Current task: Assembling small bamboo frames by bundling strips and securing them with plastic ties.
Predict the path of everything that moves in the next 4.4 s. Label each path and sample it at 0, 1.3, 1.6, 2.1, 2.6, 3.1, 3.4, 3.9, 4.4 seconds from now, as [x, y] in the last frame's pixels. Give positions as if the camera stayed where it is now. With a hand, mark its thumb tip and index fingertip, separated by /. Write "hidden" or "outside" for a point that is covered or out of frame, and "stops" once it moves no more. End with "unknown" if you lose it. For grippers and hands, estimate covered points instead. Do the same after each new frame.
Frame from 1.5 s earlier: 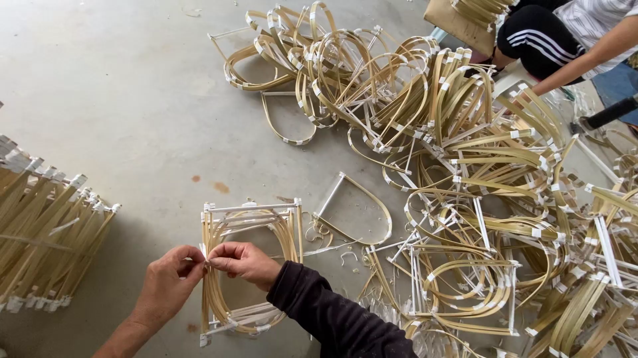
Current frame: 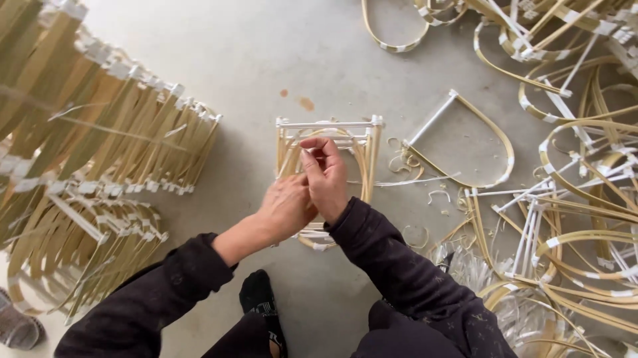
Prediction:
bundle of bamboo frames: [327, 181] [311, 190] [317, 191] [324, 183] stops
white plastic tie: [409, 182] [441, 196] [436, 196] [387, 182] [371, 185] [383, 186] [386, 182] [390, 183] [391, 194]
left hand: [316, 205]/[315, 193] [347, 193]/[344, 192] [339, 199]/[338, 199] [327, 187]/[320, 188] [362, 189]/[357, 188] [377, 197]/[383, 188] [376, 191]/[382, 187] [378, 191]/[380, 187] [382, 195]/[388, 193]
right hand: [305, 154]/[304, 147] [510, 192]/[498, 185] [466, 189]/[458, 179] [410, 178]/[405, 169] [381, 185]/[375, 176] [387, 190]/[387, 181] [391, 167]/[391, 150] [405, 176]/[401, 164] [373, 196]/[379, 193]

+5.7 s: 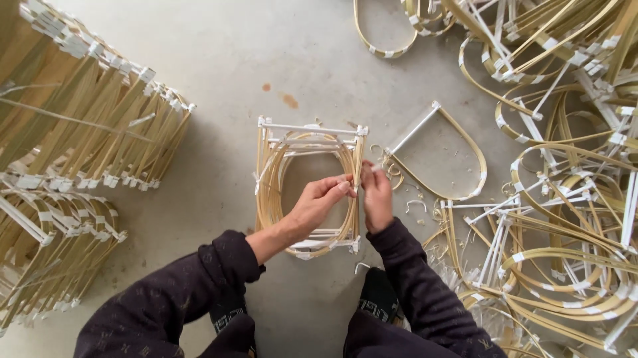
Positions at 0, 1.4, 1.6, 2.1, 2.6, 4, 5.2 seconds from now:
bundle of bamboo frames: [309, 186] [310, 189] [310, 189] [310, 185] [315, 183] [313, 182] [334, 178]
white plastic tie: [359, 181] [382, 182] [378, 176] [381, 183] [382, 182] [368, 186] hidden
left hand: [346, 183]/[353, 195] [380, 176]/[377, 184] [384, 180]/[381, 186] [356, 185]/[362, 185] [365, 180]/[360, 182] [365, 185]/[362, 179] [301, 161]/[297, 129]
right hand: [370, 165]/[362, 161] [373, 196]/[372, 178] [365, 190]/[361, 182] [375, 192]/[378, 186] [378, 181]/[375, 178] [376, 183]/[366, 183] [388, 186]/[373, 183]

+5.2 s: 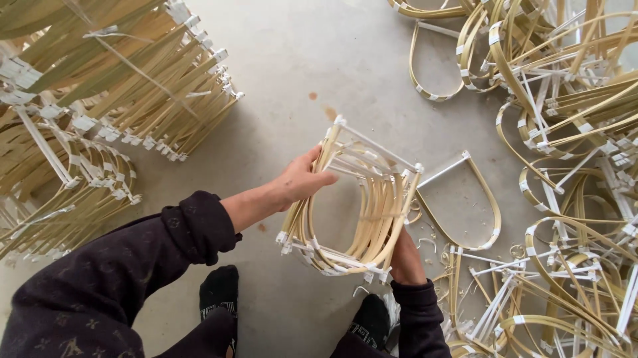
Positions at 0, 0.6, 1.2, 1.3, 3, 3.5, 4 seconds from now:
bundle of bamboo frames: [351, 204] [361, 201] [402, 190] [392, 187] [182, 325] outside outside
left hand: [329, 180]/[329, 149] [376, 257]/[383, 177] [320, 226]/[341, 148] [297, 191]/[306, 129] outside/[179, 343] outside outside
right hand: [398, 223]/[382, 217] [410, 222]/[391, 196] [465, 240]/[436, 215] [479, 245]/[448, 221] unknown

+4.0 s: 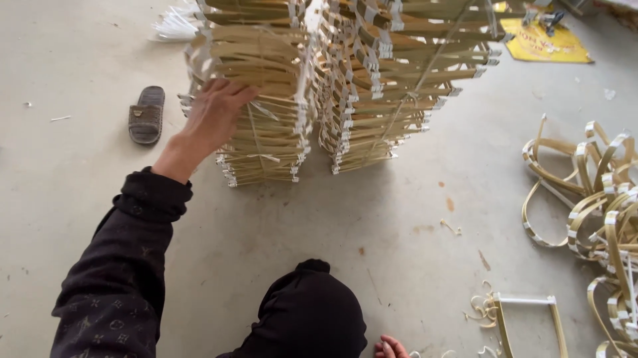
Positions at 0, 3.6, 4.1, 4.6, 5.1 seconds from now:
right hand: [387, 343]/[385, 336] [412, 312]/[410, 306] [428, 301]/[427, 295] outside outside

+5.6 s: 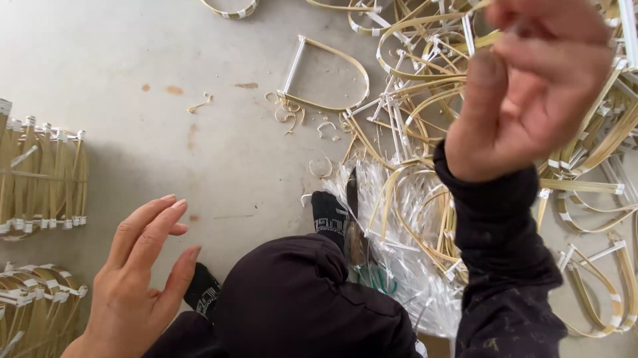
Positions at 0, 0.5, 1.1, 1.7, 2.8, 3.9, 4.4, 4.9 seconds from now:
white plastic tie strands: [364, 192] [381, 192] [355, 193] [155, 154] [47, 142] [175, 146] [208, 163] [203, 165]
D-shaped bamboo frame: [326, 75] [326, 75] [326, 75] hidden [330, 51] [334, 11] outside outside
left hand: [196, 251]/[182, 207] [208, 243]/[202, 205] [209, 227]/[207, 194] [203, 184]/[197, 133] [28, 125]/[56, 127] [190, 146]/[206, 151] [205, 166]/[218, 175] [194, 164]/[210, 174]
right hand: [482, 54]/[513, 40] [366, 193]/[372, 186] [353, 198]/[356, 188] [146, 91]/[139, 116] [328, 79]/[328, 71] [348, 49]/[344, 49] [339, 24]/[347, 26] [282, 50]/[286, 43]

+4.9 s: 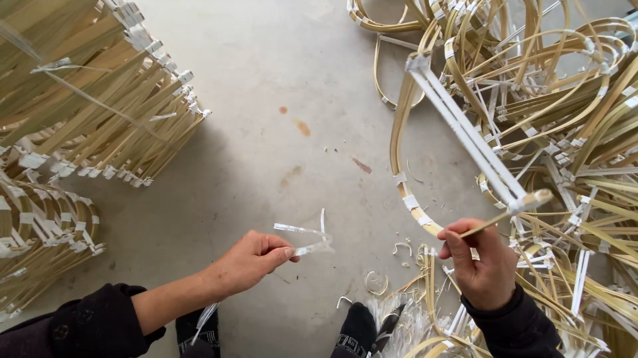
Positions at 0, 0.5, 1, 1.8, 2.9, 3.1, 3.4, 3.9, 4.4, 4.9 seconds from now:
white plastic tie strands: [294, 252] [290, 240] [303, 229] [329, 209] [304, 212] stops
D-shaped bamboo frame: [454, 159] [420, 188] [346, 251] [312, 216] [307, 217] [308, 217] [307, 220] [310, 221] [310, 220] [307, 216]
D-shaped bamboo frame: hidden hidden hidden hidden [410, 157] [326, 203] [310, 217] stops
D-shaped bamboo frame: hidden hidden hidden hidden hidden hidden hidden [390, 166] [310, 225] [306, 219]
left hand: [290, 251]/[294, 264] [288, 240]/[293, 257] [304, 223]/[302, 238] [283, 198]/[272, 209] [278, 214]/[280, 190] [269, 186]/[276, 195] [278, 207]/[272, 187] [281, 203]/[273, 186] [276, 213]/[278, 192] [277, 185]/[277, 179]
right hand: [451, 233]/[456, 227] [432, 258]/[435, 245] [409, 252]/[408, 234] [398, 216]/[392, 218] [429, 194]/[427, 188] [373, 211]/[362, 206] [408, 174]/[399, 149] [399, 217]/[396, 207] [467, 200]/[482, 174] [385, 231]/[382, 224]

